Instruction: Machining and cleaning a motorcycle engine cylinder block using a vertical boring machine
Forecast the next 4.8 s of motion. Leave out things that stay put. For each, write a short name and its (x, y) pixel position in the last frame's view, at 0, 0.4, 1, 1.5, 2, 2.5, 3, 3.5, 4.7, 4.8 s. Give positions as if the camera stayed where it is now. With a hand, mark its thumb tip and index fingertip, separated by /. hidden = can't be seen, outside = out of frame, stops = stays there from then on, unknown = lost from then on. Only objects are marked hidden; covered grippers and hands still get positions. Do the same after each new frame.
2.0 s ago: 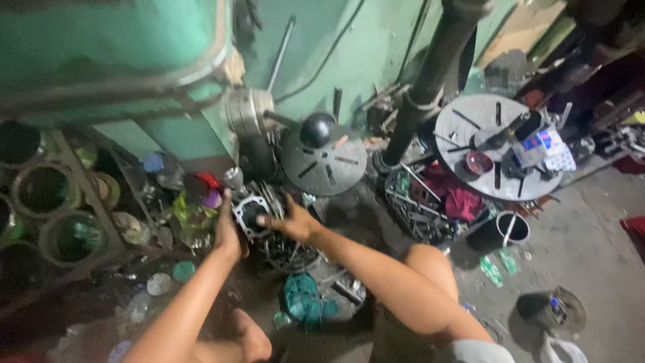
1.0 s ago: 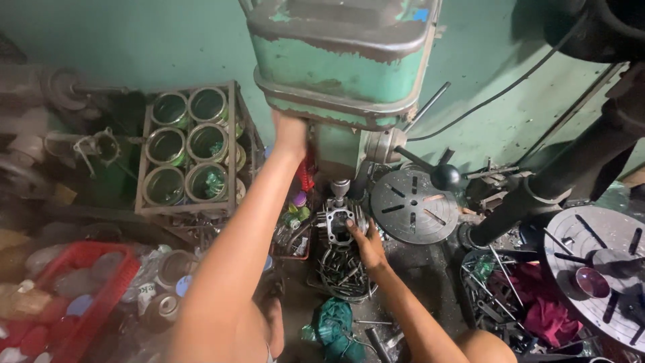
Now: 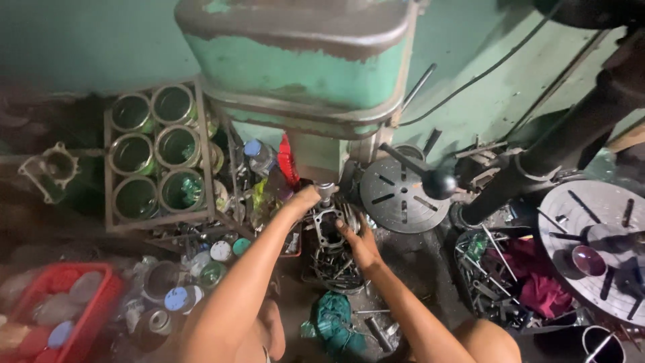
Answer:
left hand: (335, 191)/(334, 197) (334, 191)/(332, 194) (339, 191)/(330, 190) (331, 193)/(330, 194) (332, 186)/(334, 190) (321, 189)/(325, 196) (313, 184)/(324, 192) (327, 190)/(323, 200) stops
right hand: (326, 217)/(350, 209) (331, 219)/(352, 212) (330, 215)/(348, 208) (343, 215)/(349, 215) (344, 217)/(350, 217) (345, 215)/(346, 218) (346, 212)/(347, 218) (345, 212)/(344, 224) stops

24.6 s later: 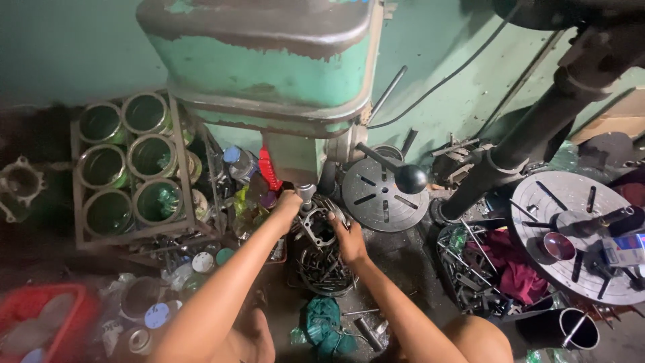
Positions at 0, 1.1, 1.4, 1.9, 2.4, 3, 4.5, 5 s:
finned metal engine cylinder block: (319, 225) (318, 243) (326, 251) (320, 243) (317, 237) (316, 229) (319, 227) (321, 226)
long steel wrench: hidden hidden hidden hidden hidden hidden (408, 251) (363, 207)
left hand: (306, 190)/(307, 199) (314, 210)/(311, 220) (299, 188)/(294, 208) (220, 127)/(215, 117) (299, 215)/(301, 230) (300, 216)/(293, 229) (288, 212)/(293, 213) (291, 214)/(298, 214)
right hand: (328, 216)/(330, 217) (326, 240)/(329, 248) (338, 247)/(331, 247) (328, 240)/(332, 244) (328, 232)/(338, 243) (324, 229)/(336, 226) (404, 205)/(398, 206) (409, 191)/(393, 200)

